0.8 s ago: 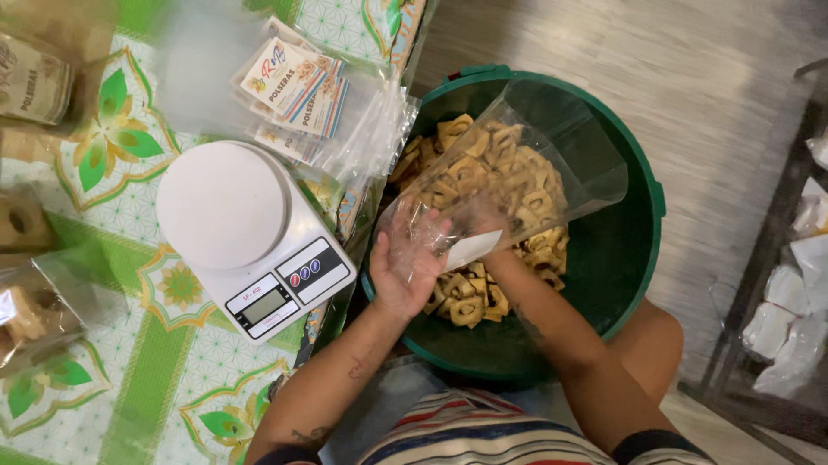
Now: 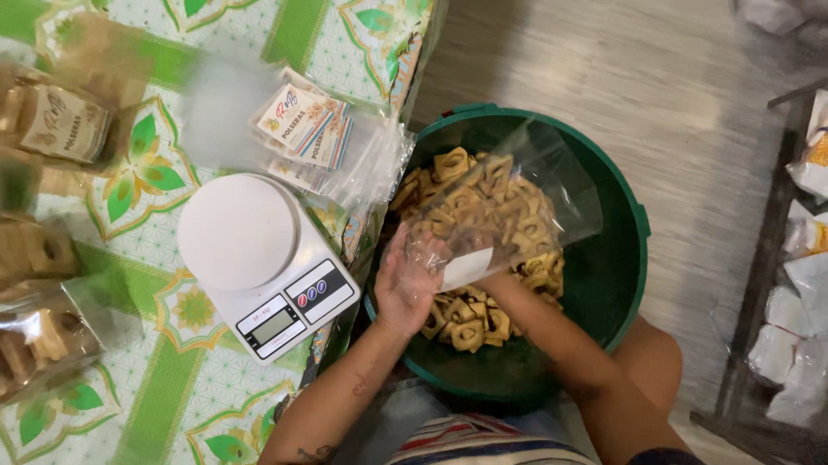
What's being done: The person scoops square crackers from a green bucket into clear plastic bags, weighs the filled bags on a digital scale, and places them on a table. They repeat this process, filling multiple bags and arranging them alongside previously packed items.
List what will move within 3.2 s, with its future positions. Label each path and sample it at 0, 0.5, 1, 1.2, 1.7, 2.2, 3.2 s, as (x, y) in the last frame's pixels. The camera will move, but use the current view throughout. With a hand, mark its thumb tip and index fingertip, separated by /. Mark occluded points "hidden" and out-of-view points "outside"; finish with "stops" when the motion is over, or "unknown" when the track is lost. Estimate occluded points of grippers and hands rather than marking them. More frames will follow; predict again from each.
clear plastic bag with label: (492, 213) (485, 241) (493, 257) (496, 268) (533, 327) (540, 338) (516, 264)
handful of square crackers: hidden hidden (597, 288) (589, 282) (515, 326) (490, 326) (454, 268)
left hand: (388, 257)/(405, 226) (422, 263)/(389, 214) (414, 235)/(428, 215) (416, 238)/(438, 224) (456, 275)/(481, 263) (479, 285)/(493, 273) (417, 270)/(437, 233)
right hand: (448, 267)/(447, 254) (478, 267)/(477, 253) (603, 284)/(589, 240) (577, 270)/(556, 255) (537, 297)/(512, 290) (487, 351)/(484, 292) (630, 262)/(622, 241)

